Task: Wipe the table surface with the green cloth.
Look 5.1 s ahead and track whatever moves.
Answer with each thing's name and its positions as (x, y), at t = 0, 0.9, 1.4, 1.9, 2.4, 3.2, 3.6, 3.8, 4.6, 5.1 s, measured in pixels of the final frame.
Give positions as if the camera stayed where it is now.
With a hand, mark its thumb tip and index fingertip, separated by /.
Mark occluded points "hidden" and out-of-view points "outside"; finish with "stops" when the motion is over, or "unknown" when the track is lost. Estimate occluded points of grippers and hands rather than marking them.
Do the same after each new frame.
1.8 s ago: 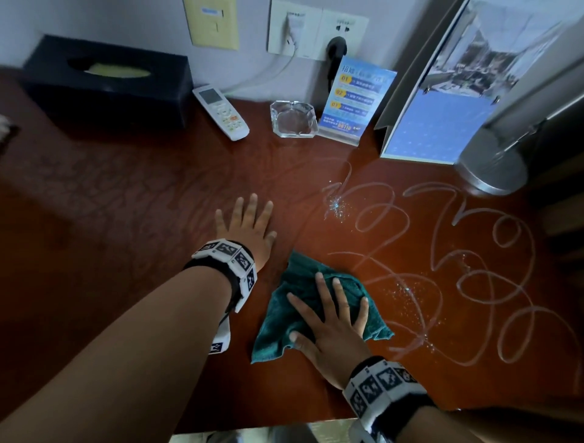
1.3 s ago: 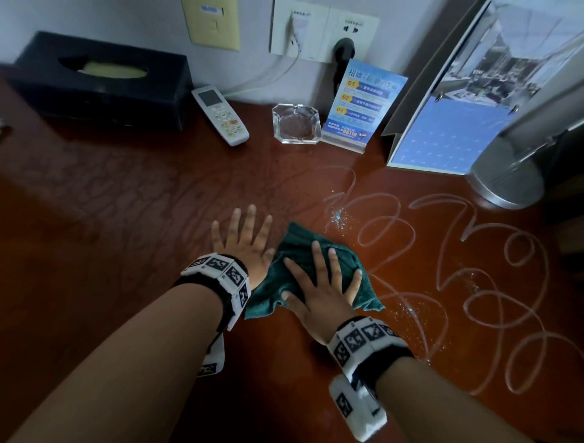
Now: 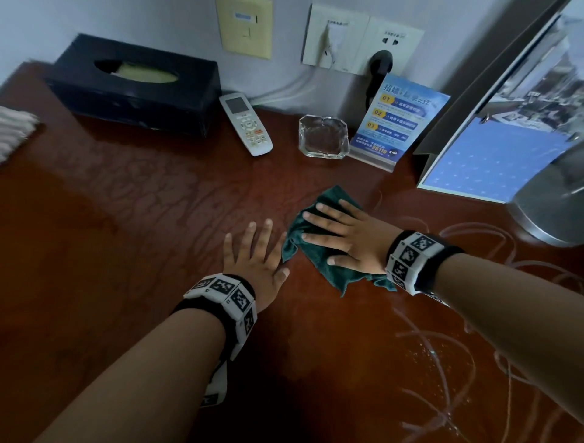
green cloth: (333, 239) (343, 211) (364, 210) (368, 231) (369, 262) (368, 333) (374, 388) (377, 417) (391, 429) outside
left hand: (288, 264)/(284, 230) (287, 265)/(284, 229) (287, 264)/(284, 228) (288, 262)/(284, 230) (288, 263)/(284, 230) (295, 307)/(292, 262) (303, 349)/(291, 305) (303, 348)/(289, 305) (305, 352)/(290, 307) (305, 353)/(290, 308)
right hand: (326, 258)/(303, 231) (315, 214)/(318, 181) (329, 209)/(344, 178) (332, 233)/(351, 201) (333, 259)/(357, 227) (330, 324)/(358, 286) (340, 388)/(355, 337) (355, 440)/(352, 373) outside/(345, 391) outside/(385, 410)

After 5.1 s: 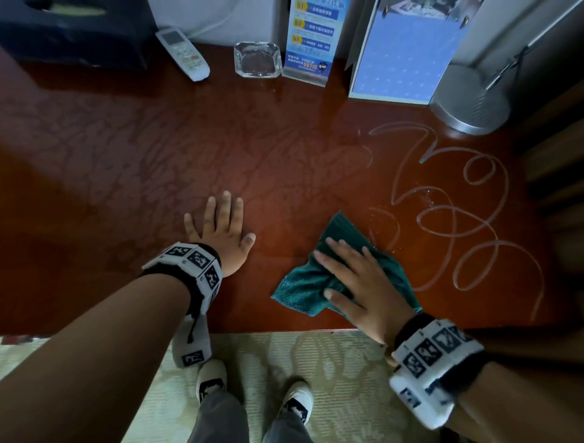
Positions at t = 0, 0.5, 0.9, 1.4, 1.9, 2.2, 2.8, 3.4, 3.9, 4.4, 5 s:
green cloth: (345, 272) (347, 272) (348, 268) (352, 246) (351, 211) (351, 190) (353, 144) (346, 148) (346, 138) (380, 135) (399, 150)
left hand: (253, 230)/(237, 199) (253, 230)/(238, 198) (253, 230)/(239, 199) (287, 183)/(284, 149) (313, 178)/(305, 150) stops
right hand: (326, 285)/(315, 251) (327, 274)/(338, 243) (323, 280)/(336, 244) (327, 254)/(335, 221) (331, 218)/(333, 188) (325, 195)/(332, 166) (322, 137)/(342, 124) (341, 161)/(326, 135) (331, 144)/(325, 120) (354, 139)/(360, 114) (365, 155)/(385, 131)

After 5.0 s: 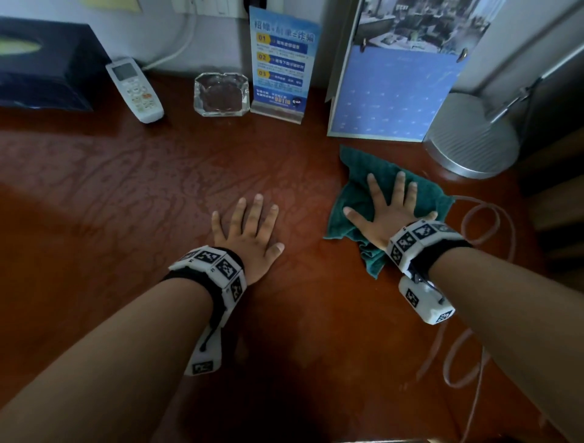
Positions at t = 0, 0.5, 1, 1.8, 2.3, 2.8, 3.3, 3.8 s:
green cloth: (383, 203) (387, 250) (388, 282) (376, 375) (372, 370) (400, 375) (411, 380) (436, 374)
left hand: (282, 239)/(273, 204) (288, 241)/(277, 204) (320, 319)/(311, 277) (319, 317)/(312, 275) (316, 317)/(311, 275) (320, 316)/(310, 276) (320, 318)/(310, 276) (328, 302)/(315, 261)
right hand: (343, 209)/(369, 177) (343, 255)/(373, 219) (343, 284)/(376, 247) (359, 369)/(367, 316) (336, 364)/(340, 322) (375, 393)/(364, 347) (377, 399)/(381, 343) (410, 396)/(397, 338)

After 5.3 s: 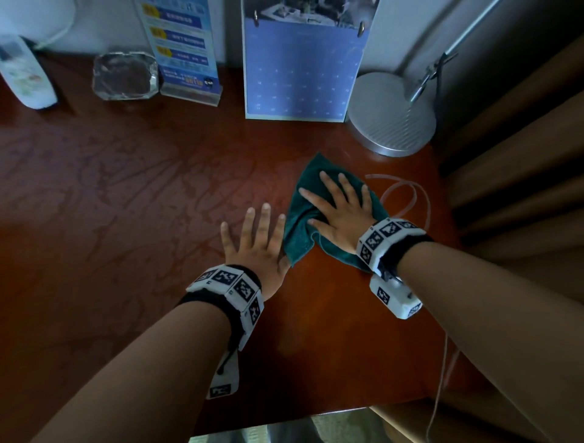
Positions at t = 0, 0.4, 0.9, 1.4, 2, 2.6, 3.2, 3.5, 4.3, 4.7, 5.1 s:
green cloth: (330, 212) (326, 181) (334, 182) (355, 206) (390, 192) (406, 219) (419, 286) (436, 324) (439, 291) (420, 214) (432, 242)
left hand: (291, 249)/(281, 212) (295, 246)/(280, 210) (294, 250)/(281, 211) (291, 250)/(281, 212) (291, 251)/(280, 213) (292, 250)/(281, 214) (299, 260)/(288, 218) (323, 290)/(316, 248) (322, 283)/(311, 242) stops
right hand: (307, 217)/(301, 187) (304, 179)/(306, 152) (310, 186)/(315, 157) (330, 212)/(333, 179) (367, 191)/(375, 164) (375, 218)/(393, 190) (390, 284)/(407, 251) (404, 317)/(427, 286) (416, 279)/(439, 252) (410, 204)/(432, 183) (426, 239)/(445, 216)

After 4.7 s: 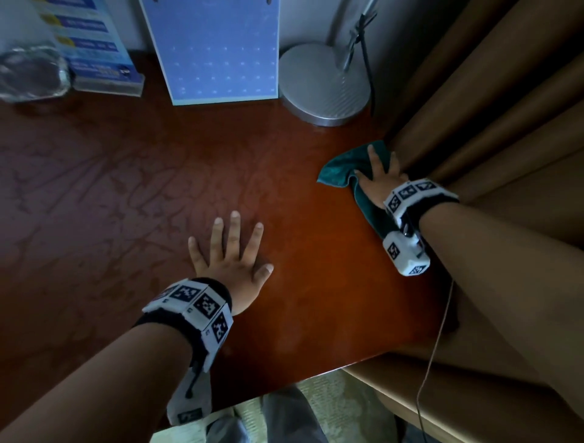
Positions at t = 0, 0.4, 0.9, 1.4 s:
green cloth: (367, 179) (381, 204) (412, 308) (305, 365)
left hand: (272, 259)/(256, 221) (272, 259)/(257, 221) (259, 305)/(249, 255) (208, 431)/(213, 373)
right hand: (355, 170)/(373, 147) (374, 202)/(390, 177) (403, 319)/(423, 291) (295, 398)/(301, 350)

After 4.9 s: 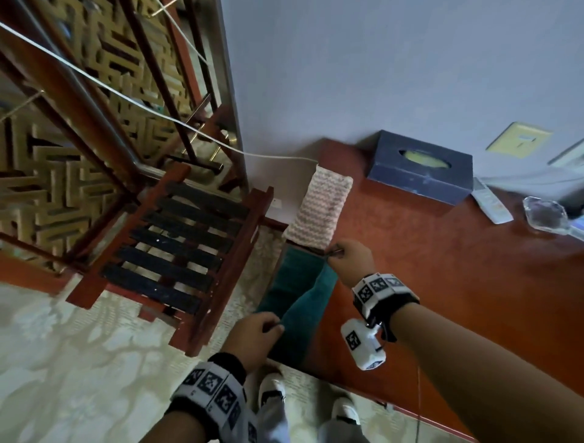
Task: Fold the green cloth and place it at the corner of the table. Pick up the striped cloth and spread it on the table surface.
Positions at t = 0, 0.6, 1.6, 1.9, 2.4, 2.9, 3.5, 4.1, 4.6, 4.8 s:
green cloth: (297, 301) (292, 300) (316, 271) stops
pink striped cloth: (320, 207) (320, 206) (380, 264) (402, 292) (417, 277) (417, 240) (412, 167) (383, 218) (377, 234) (374, 236)
left hand: (285, 324)/(287, 327) (261, 313)/(260, 299) (400, 265)/(380, 256) (435, 282)/(439, 261) (425, 241)/(448, 219) (387, 221)/(391, 219) (392, 141)/(390, 139) (346, 219)/(350, 218) (358, 222)/(364, 205) (359, 234)/(361, 208)
right hand: (334, 257)/(326, 252) (320, 247)/(319, 236) (404, 279)/(410, 290) (460, 280)/(453, 268) (463, 259)/(464, 261) (482, 220)/(476, 224) (492, 160)/(475, 153) (440, 261)/(416, 250) (401, 228)/(398, 210) (376, 226)/(372, 204)

